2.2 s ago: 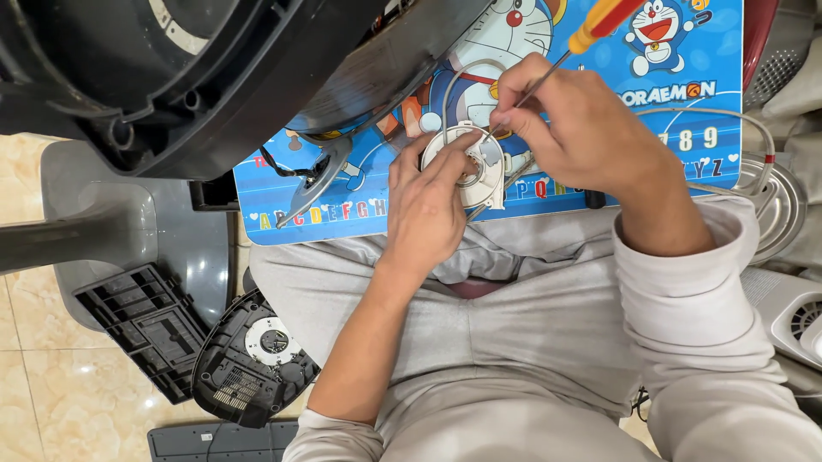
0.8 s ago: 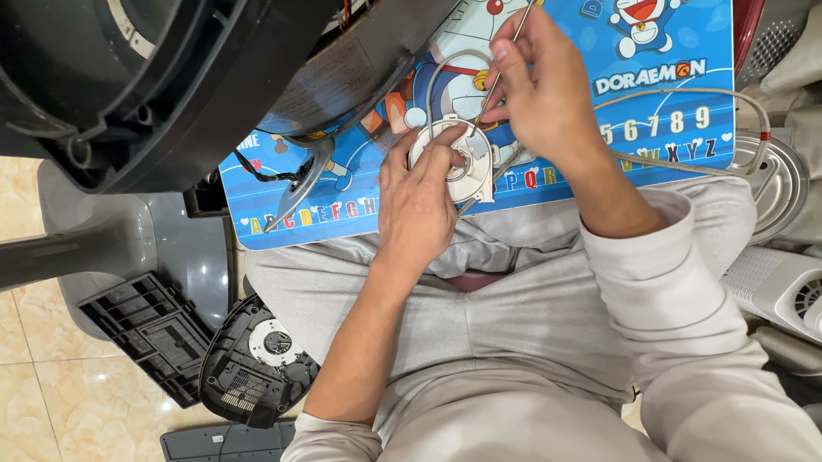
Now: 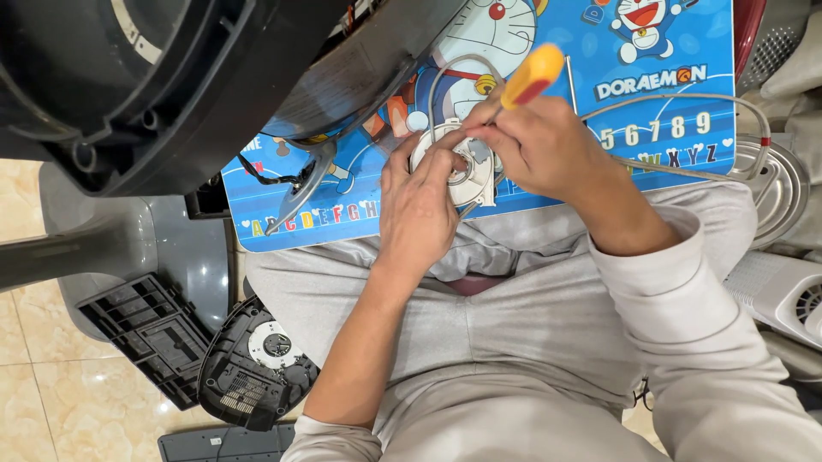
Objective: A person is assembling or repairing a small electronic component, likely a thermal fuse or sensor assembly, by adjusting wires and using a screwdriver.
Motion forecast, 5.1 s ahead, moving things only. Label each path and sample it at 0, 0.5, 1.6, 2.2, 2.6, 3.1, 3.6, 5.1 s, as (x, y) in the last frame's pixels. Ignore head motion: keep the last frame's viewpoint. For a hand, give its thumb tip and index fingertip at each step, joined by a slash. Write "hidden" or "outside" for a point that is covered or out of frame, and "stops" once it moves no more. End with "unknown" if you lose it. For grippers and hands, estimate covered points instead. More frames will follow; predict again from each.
yellow and red screwdriver: (520, 90) (502, 28) (528, 24) (610, 78) (629, 149) (628, 196) (651, 162) (588, 280)
left hand: (444, 181)/(455, 168) (447, 180)/(456, 170) (444, 181)/(455, 169) (441, 183)/(453, 171) (439, 173)/(459, 178) (440, 172)/(461, 177) (443, 177)/(459, 175) (440, 182)/(483, 154)
right hand: (480, 127)/(481, 129) (486, 55)/(484, 48) (503, 55)/(504, 50) (529, 105)/(542, 103) (516, 136)/(509, 132) (521, 147)/(518, 146) (523, 136)/(524, 132) (515, 198)/(510, 197)

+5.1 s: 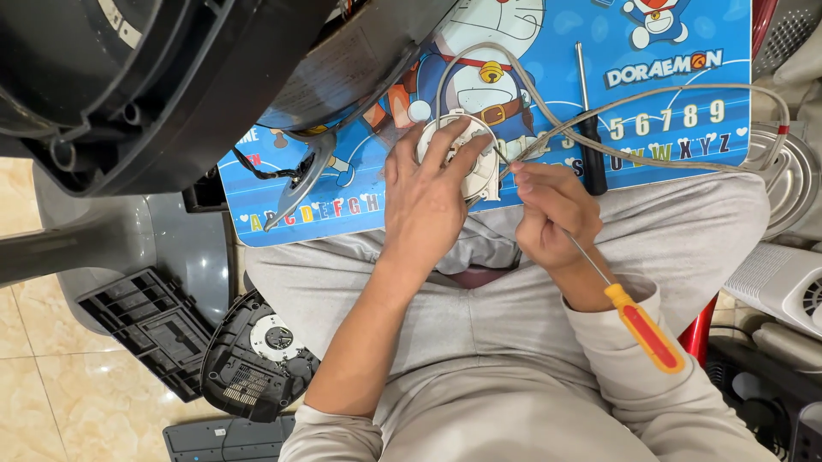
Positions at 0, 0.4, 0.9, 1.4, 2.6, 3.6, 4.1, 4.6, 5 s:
yellow and red screwdriver: (597, 271) (525, 299) (647, 233) (634, 238) (695, 103) (523, 237) (506, 229) stops
left hand: (444, 168)/(489, 139) (446, 163)/(488, 136) (444, 163)/(483, 118) (444, 163)/(482, 120) (458, 160)/(483, 139) (449, 159)/(468, 117) (453, 158)/(443, 116) (459, 197)/(471, 171) (468, 197)/(468, 168)
right hand: (522, 185)/(516, 184) (493, 206)/(484, 204) (536, 181)/(534, 178) (539, 185)/(536, 188) (556, 127)/(561, 123) (502, 211)/(487, 188) (475, 203)/(471, 188) (470, 197)/(468, 180) (475, 211)/(471, 183)

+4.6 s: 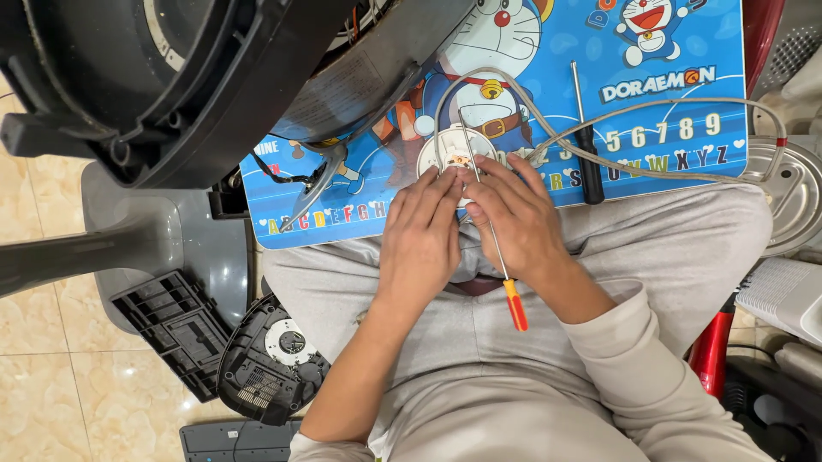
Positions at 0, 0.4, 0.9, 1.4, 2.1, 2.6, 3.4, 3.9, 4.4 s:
yellow and red screwdriver: (495, 231) (495, 237) (528, 237) (541, 239) (544, 239) (545, 237) (573, 217) (557, 72) (550, 21)
left hand: (454, 203)/(465, 179) (462, 204)/(463, 177) (464, 202)/(463, 175) (465, 199)/(463, 173) (466, 197)/(468, 170) (462, 196)/(475, 163) (456, 206)/(471, 167) (470, 213)/(468, 162) (467, 217)/(464, 168)
right hand: (463, 203)/(462, 188) (467, 216)/(465, 191) (508, 212)/(492, 188) (520, 208)/(500, 189) (522, 208)/(500, 191) (525, 206)/(503, 191) (555, 176)/(549, 155) (597, 12)/outside (602, 3)/outside

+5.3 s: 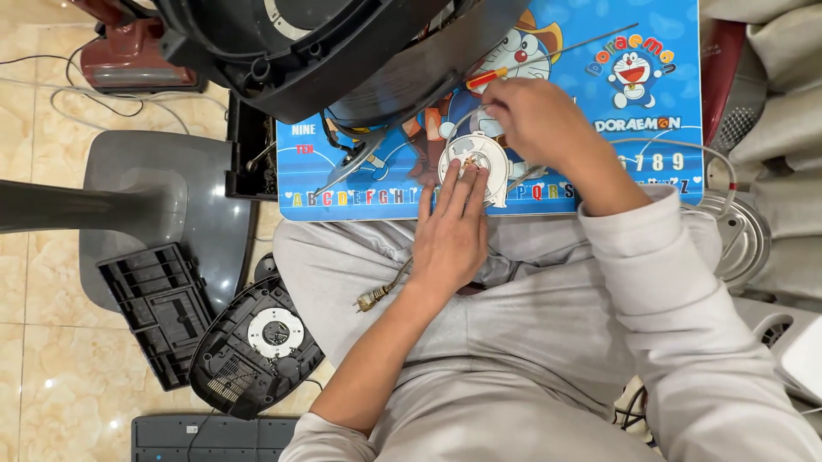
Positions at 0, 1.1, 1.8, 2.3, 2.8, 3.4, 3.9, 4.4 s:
round white cord reel: (473, 168) (479, 170) (490, 173) (485, 161) (487, 160) (486, 162) (484, 161) (493, 164)
gray power cord: (713, 153) (643, 257) (655, 248) (687, 372) (739, 259) (691, 341) (691, 341) (698, 344)
black-handled screwdriver: (587, 154) (587, 154) (587, 154) (587, 154) (606, 128) (607, 93) stops
left hand: (482, 214)/(482, 169) (477, 202)/(492, 174) (488, 205)/(500, 167) (486, 198)/(493, 154) (497, 191)/(501, 152) (500, 193)/(496, 162) (499, 190)/(497, 167) (475, 199)/(500, 155)
right hand: (495, 108)/(493, 104) (530, 231)/(532, 189) (546, 220)/(538, 217) (716, 389)/(714, 352) (757, 346)/(773, 311) (523, 177)/(523, 148) (502, 190)/(510, 167) (486, 209)/(517, 158)

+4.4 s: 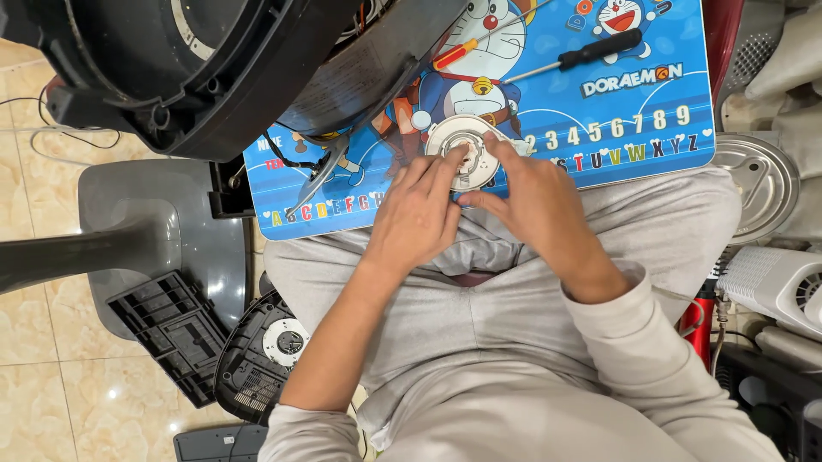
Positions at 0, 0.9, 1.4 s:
gray power cord: (696, 321) (723, 325) (727, 329)
left hand: (447, 193)/(466, 143) (481, 181)/(483, 150) (469, 203)/(478, 162)
right hand: (463, 200)/(489, 141) (493, 185)/(492, 162) (480, 195)/(480, 148)

